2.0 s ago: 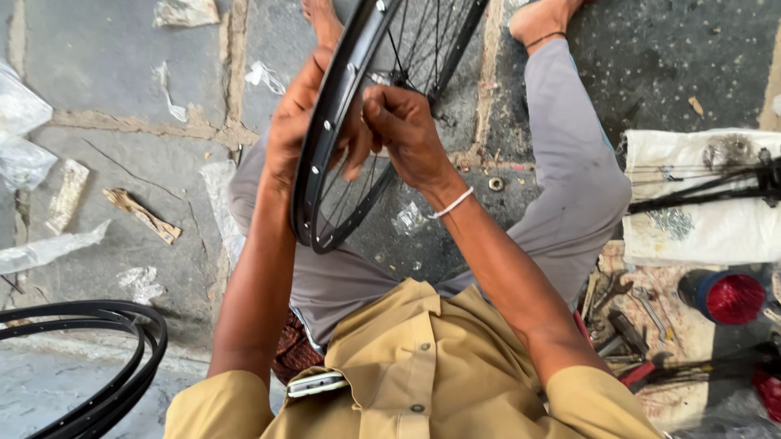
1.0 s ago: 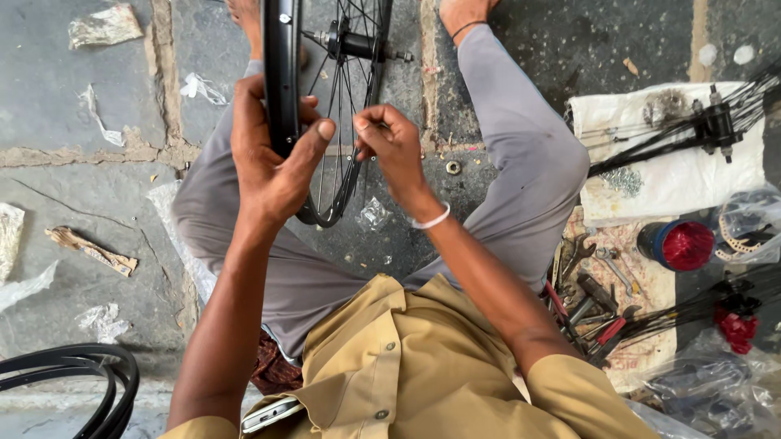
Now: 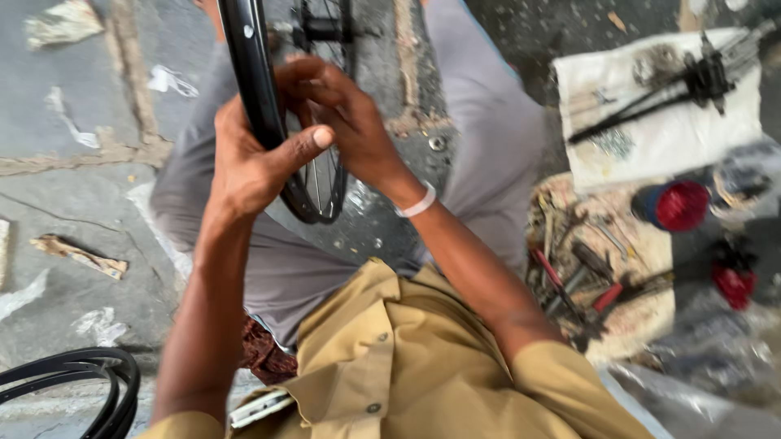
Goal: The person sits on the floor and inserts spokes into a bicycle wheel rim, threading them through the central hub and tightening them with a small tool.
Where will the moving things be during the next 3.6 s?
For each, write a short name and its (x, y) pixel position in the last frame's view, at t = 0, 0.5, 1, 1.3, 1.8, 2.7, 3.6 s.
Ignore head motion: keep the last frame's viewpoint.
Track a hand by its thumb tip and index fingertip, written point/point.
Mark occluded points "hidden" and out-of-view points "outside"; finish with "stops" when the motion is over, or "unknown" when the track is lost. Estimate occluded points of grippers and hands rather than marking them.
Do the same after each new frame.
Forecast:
black spoked bicycle wheel: (299, 55) (294, 59) (289, 62) (292, 89) (235, 97) (255, 106) (278, 92)
right hand: (314, 109)/(301, 60) (594, 154)/(606, 149) (592, 168)/(596, 172) (573, 41)/(573, 34) (271, 98)/(231, 41) (289, 61)/(275, 56) (322, 63)/(304, 68)

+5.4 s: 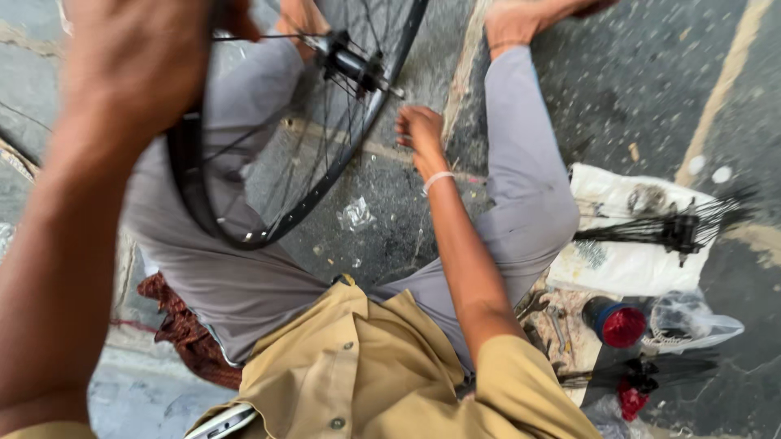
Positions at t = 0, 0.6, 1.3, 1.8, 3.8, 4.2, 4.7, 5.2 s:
black spoked bicycle wheel: (311, 73) (324, 48) (349, 55) (352, 74) (375, 67) (340, 80) (302, 90) (273, 101)
small silver spoke nipple: hidden hidden hidden hidden hidden hidden (353, 118) (320, 122)
left hand: outside/(240, 21) outside outside outside/(314, 10) (318, 161)/(282, 124) (394, 155)/(350, 100) (388, 150)/(339, 115) (372, 155)/(329, 109)
right hand: (406, 109)/(403, 112) (498, 51)/(465, 3) (404, 36)/(407, 18) (346, 77)/(339, 70) (570, 234)/(575, 234) (584, 197)/(587, 200) (371, 114)/(369, 58) (333, 118)/(318, 85)

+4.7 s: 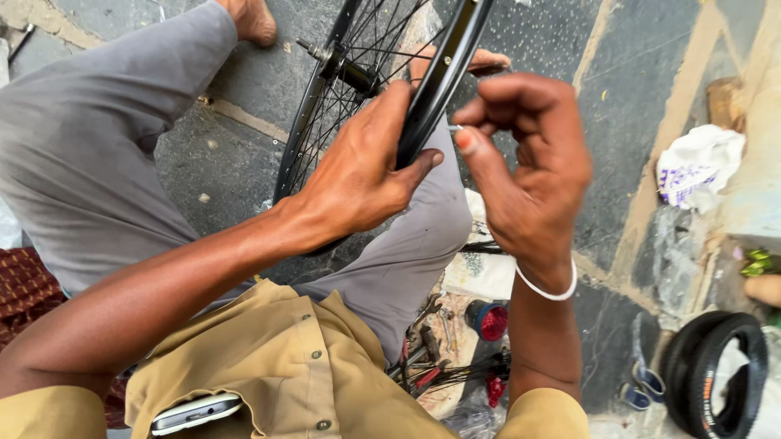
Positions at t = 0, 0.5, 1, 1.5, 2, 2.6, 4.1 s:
black spoked bicycle wheel: (378, 85) (353, 87) (416, 95) (431, 111) (431, 109) (394, 92) (407, 95)
small silver spoke nipple: (454, 128) (405, 121) hidden hidden hidden hidden hidden
left hand: (438, 161)/(408, 119) (424, 161)/(407, 111) (433, 120)/(418, 95) (445, 116)/(445, 73) (438, 115)/(437, 69) (436, 128)/(417, 97) (399, 146)/(389, 100)
right hand: (468, 129)/(496, 88) (415, 121)/(424, 90) (435, 116)/(424, 98) (424, 126)/(403, 106) (422, 115)/(396, 99) (368, 128)/(370, 127) (414, 156)/(435, 126)

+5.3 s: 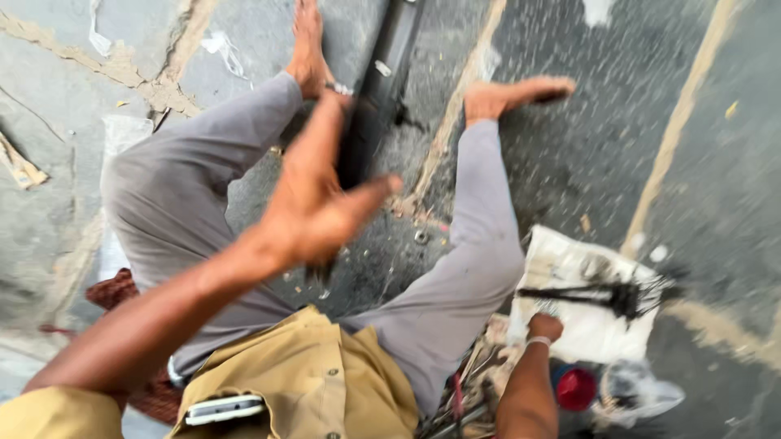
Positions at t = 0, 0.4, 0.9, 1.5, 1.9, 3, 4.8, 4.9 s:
black spoked bicycle wheel: (372, 110) (363, 115) (307, 118) (297, 118) (294, 117) (379, 119) (380, 158) (391, 153)
left hand: (393, 181)/(368, 114) (401, 189)/(373, 154) (388, 182)/(354, 147) (376, 182)/(351, 143) (374, 176)/(356, 131) (365, 145)/(363, 97) (331, 210)/(312, 197) (345, 208)/(328, 193)
right hand: (541, 303)/(540, 306) (611, 196)/(613, 187) (362, 144)/(360, 98) (350, 146)/(334, 103) (347, 144)/(320, 104) (409, 154)/(390, 131) (567, 335)/(575, 335) (571, 333)/(572, 334)

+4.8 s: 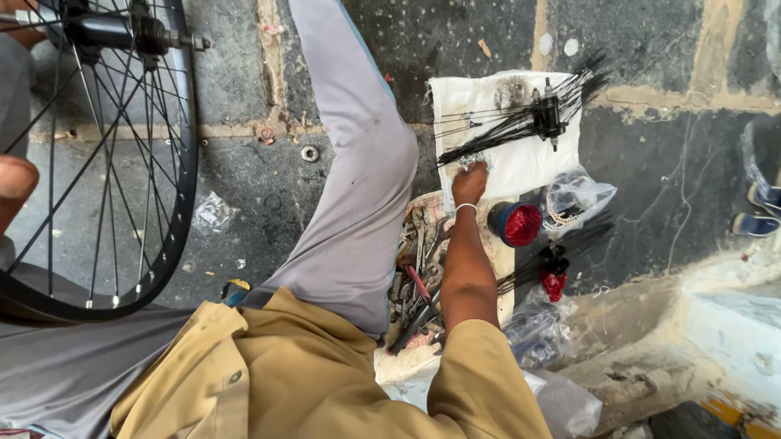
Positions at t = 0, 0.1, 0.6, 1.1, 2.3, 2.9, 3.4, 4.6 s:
black spoked bicycle wheel: (92, 85) (79, 74) outside outside outside outside outside (10, 111)
left hand: (69, 198)/(35, 193) (67, 191)/(31, 182) (127, 190)/(25, 160) (30, 219)/outside outside outside outside outside
right hand: (465, 165)/(472, 161) (468, 161)/(470, 161) (468, 63)/(465, 63) outside outside/(12, 116) (51, 194)/outside (53, 134)/(43, 145) (317, 142)/(339, 135)

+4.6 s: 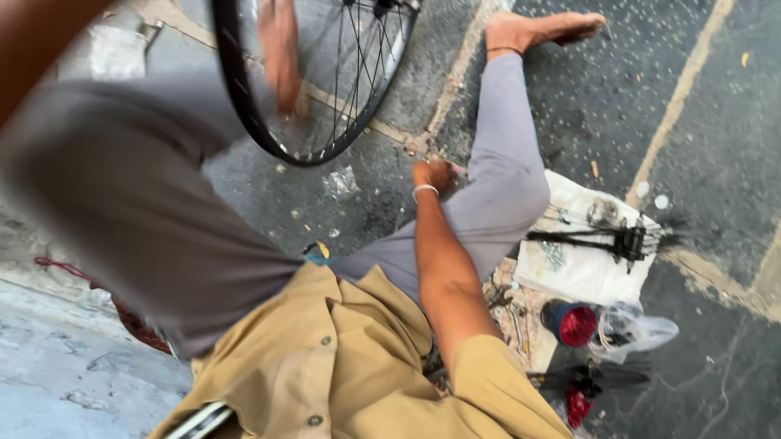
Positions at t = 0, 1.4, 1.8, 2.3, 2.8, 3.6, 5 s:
black spoked bicycle wheel: (323, 30) (270, 50) (270, 50) (270, 50) (270, 50) (239, 6) outside
small round metal spoke wrench: hidden (445, 199) (485, 167) (568, 98) (489, 39) outside outside
left hand: outside (275, 219)/(266, 233) (251, 217)/(235, 228) (292, 101)/(268, 106) (247, 179)/(220, 186) (260, 119)/(230, 106) (238, 102)/(241, 112)
right hand: (422, 165)/(441, 167) (463, 203)/(453, 198) (701, 220)/(680, 212) (618, 140)/(596, 137) (556, 24)/(544, 28) outside outside

